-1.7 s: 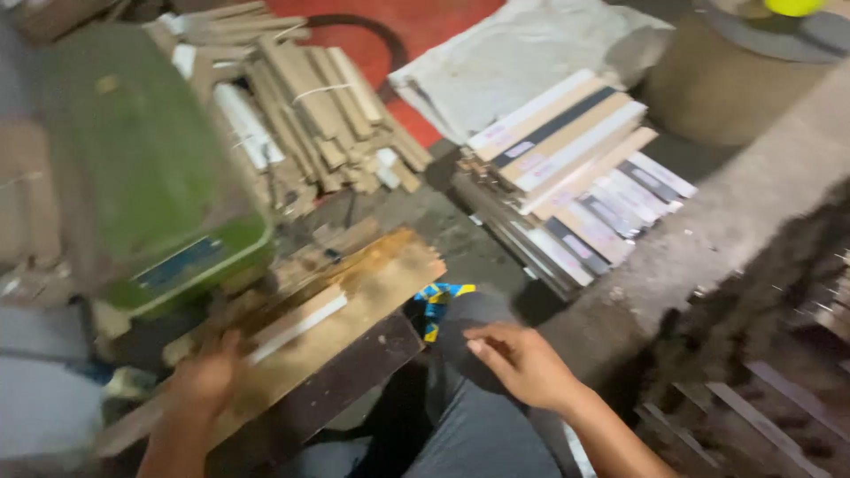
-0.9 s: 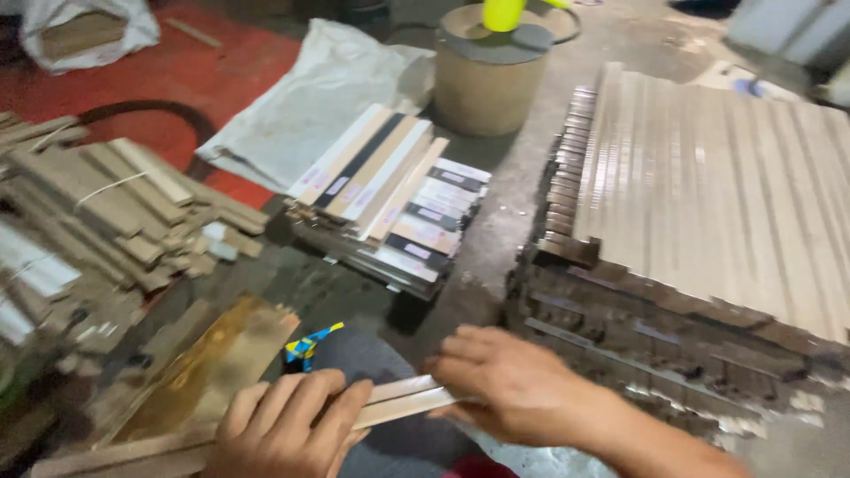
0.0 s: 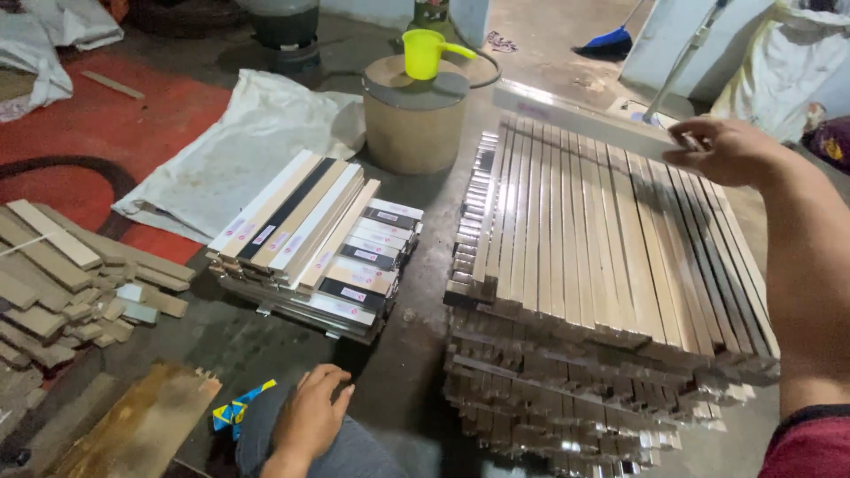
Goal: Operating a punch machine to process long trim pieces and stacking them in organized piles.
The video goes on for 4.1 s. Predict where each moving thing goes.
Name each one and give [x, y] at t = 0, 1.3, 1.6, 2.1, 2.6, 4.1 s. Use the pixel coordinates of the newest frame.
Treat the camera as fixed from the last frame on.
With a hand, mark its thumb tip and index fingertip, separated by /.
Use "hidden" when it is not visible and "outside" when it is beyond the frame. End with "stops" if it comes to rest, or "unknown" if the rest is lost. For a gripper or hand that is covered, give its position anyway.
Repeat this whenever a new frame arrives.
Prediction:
long beige trim piece with label: [631, 133] [612, 131] [606, 132] [558, 124] [558, 124] hidden
long beige trim piece with label: [340, 234] [340, 234] [340, 234] [340, 234] [340, 234] [312, 267]
left hand: [350, 387]/[350, 380] [346, 337]/[352, 336] [443, 257]/[437, 232] [507, 262]/[509, 223] [329, 257]/[336, 257] [241, 344]/[256, 347]
right hand: [665, 157]/[670, 131] [634, 144]/[627, 131] [566, 118]/[563, 93] [543, 106]/[546, 96] [327, 147]/[335, 147] [261, 334]/[274, 338]

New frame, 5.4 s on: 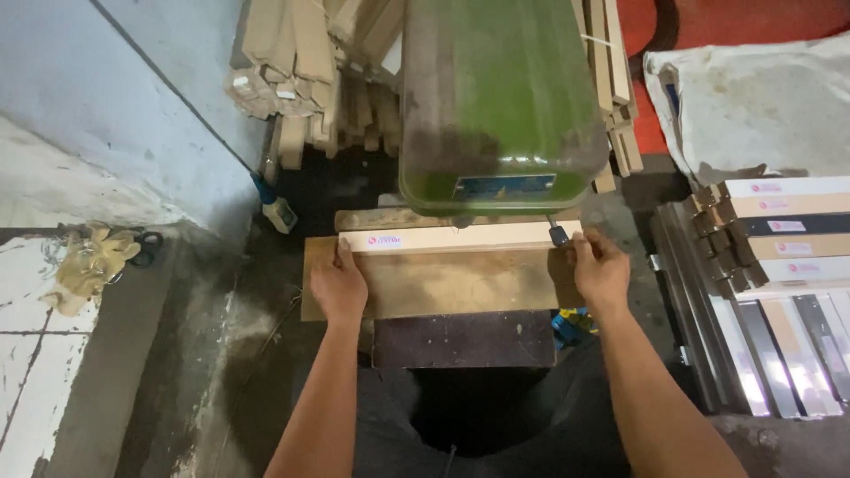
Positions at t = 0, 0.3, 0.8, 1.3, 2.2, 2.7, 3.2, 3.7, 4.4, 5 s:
machine feed lever with black knobs: [558, 234] [558, 234] [558, 234] [558, 234] [558, 234] [555, 231] [557, 231] [564, 231] [580, 213] [582, 212]
left hand: [339, 245]/[343, 251] [342, 242]/[345, 253] [337, 240]/[337, 238] [339, 241]/[337, 239] [445, 247]/[439, 234] [442, 249]/[437, 238] stops
right hand: [581, 236]/[579, 238] [581, 233]/[580, 233] [585, 237]/[581, 235] [587, 237]/[583, 236] [583, 238]/[579, 238] [566, 235]/[559, 231] [515, 143]/[509, 153] [572, 85]/[567, 81] [585, 234]/[578, 212] [583, 224]/[582, 209]

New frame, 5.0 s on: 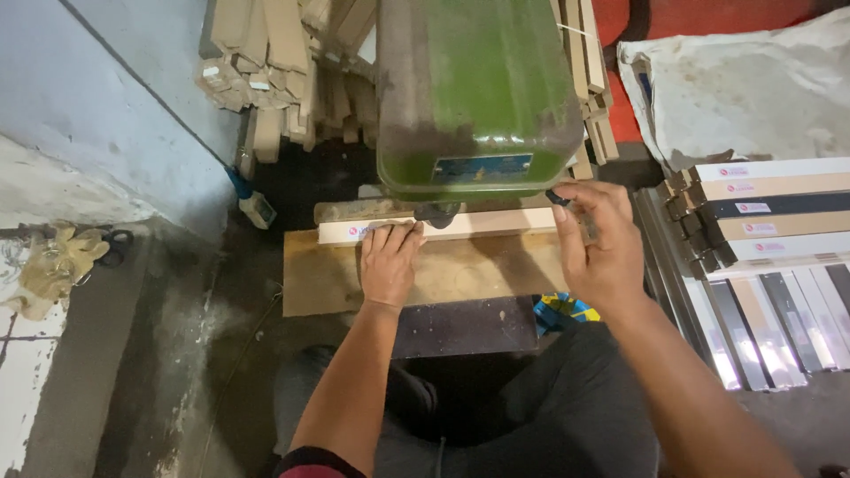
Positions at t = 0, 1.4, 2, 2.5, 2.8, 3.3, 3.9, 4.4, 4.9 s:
long beige trim piece with label: [441, 227] [441, 227] [442, 224] [487, 226] [495, 224] stops
machine feed lever with black knobs: [558, 197] [553, 198] [536, 219] stops
left hand: [420, 241]/[419, 228] [419, 240]/[419, 230] [319, 241]/[308, 248] [361, 240]/[364, 242] [372, 231]/[374, 235] [371, 231]/[376, 236] [430, 241]/[425, 226] [422, 250]/[426, 229] [424, 256]/[426, 228]
right hand: [559, 208]/[558, 193] [546, 196]/[535, 194] [560, 224]/[560, 223] [601, 222]/[602, 231] [612, 221]/[602, 233] [611, 216]/[601, 234] [550, 218]/[542, 229] [475, 119]/[470, 134] [547, 77]/[550, 62]

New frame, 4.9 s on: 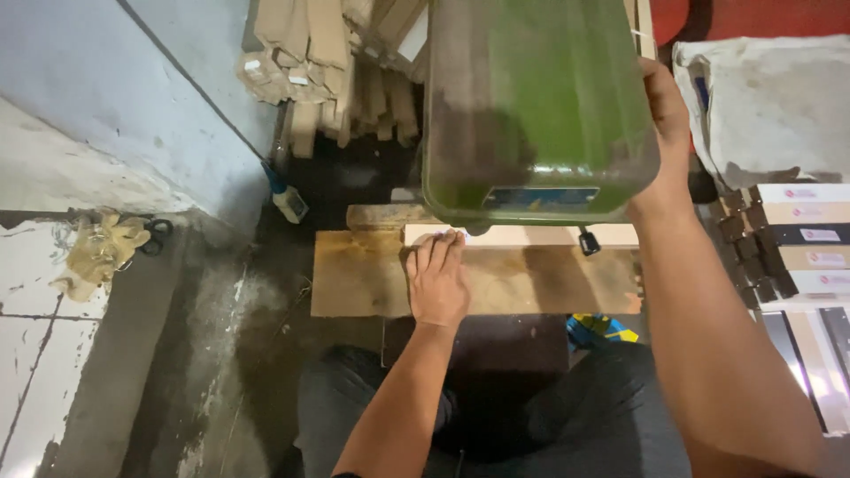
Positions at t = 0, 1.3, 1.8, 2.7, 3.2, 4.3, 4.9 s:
long beige trim piece with label: [534, 235] [535, 236] [534, 235] [535, 237] [535, 234] [585, 236] [585, 236]
machine feed lever with black knobs: [588, 242] [607, 217] [643, 177] [566, 230] [576, 238] stops
left hand: [458, 266]/[461, 236] [459, 262]/[463, 240] [458, 256]/[463, 240] [458, 257]/[466, 241] [408, 244]/[399, 240] [456, 239]/[461, 243] [456, 241]/[458, 244]
right hand: [612, 91]/[617, 74] [611, 239]/[610, 218] [640, 186]/[648, 169] [594, 213]/[587, 233] [671, 237]/[673, 237] [713, 244]/[711, 240] [710, 243]/[717, 243]

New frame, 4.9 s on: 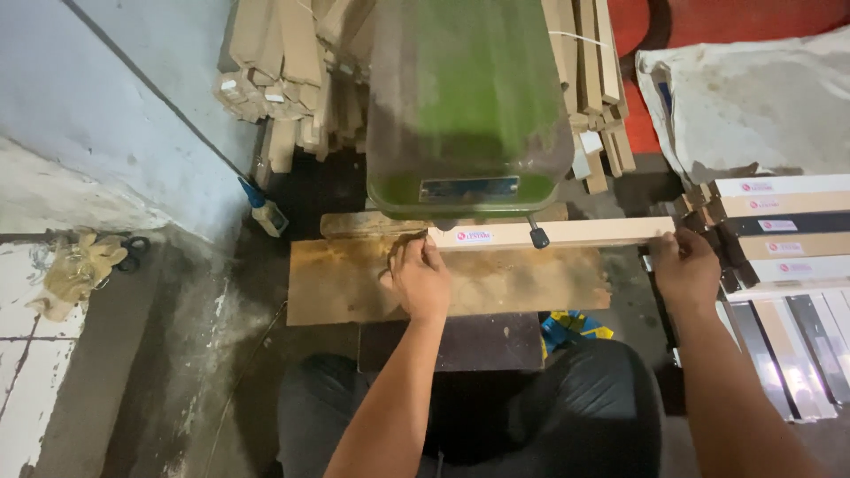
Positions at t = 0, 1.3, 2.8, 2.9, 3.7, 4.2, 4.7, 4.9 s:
machine feed lever with black knobs: [539, 238] [553, 230] [567, 197] [570, 189] [562, 200] [539, 235] stops
right hand: [670, 236]/[678, 236] [558, 74]/[537, 81] [566, 207]/[570, 189] [568, 197]/[573, 179] [540, 168]/[538, 143] [599, 244]/[612, 197] [677, 223]/[703, 211] [676, 239]/[675, 239]

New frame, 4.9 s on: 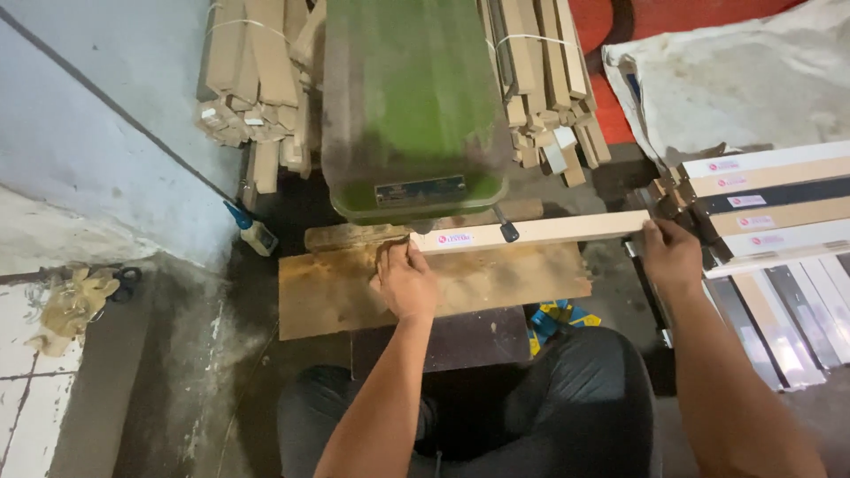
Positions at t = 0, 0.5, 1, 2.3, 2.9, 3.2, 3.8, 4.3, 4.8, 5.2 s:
long beige trim piece with label: [531, 231] [400, 261] [374, 250] stops
machine feed lever with black knobs: [509, 231] [509, 231] [509, 231] [520, 226] [493, 233] [530, 180] [519, 205] [534, 151] [534, 198] [514, 229]
left hand: [409, 248]/[413, 256] [275, 283]/[276, 284] [249, 275]/[253, 278] [410, 267]/[408, 243] [414, 273]/[409, 244] [410, 271]/[407, 243] [415, 275]/[414, 244] stops
right hand: [650, 223]/[650, 223] [522, 254]/[519, 250] [495, 240]/[493, 239] [485, 167]/[482, 166] [519, 104]/[513, 93] [533, 194]/[529, 172] [523, 218]/[517, 206] [535, 153]/[530, 137] [536, 90]/[522, 94] [528, 216]/[514, 237]

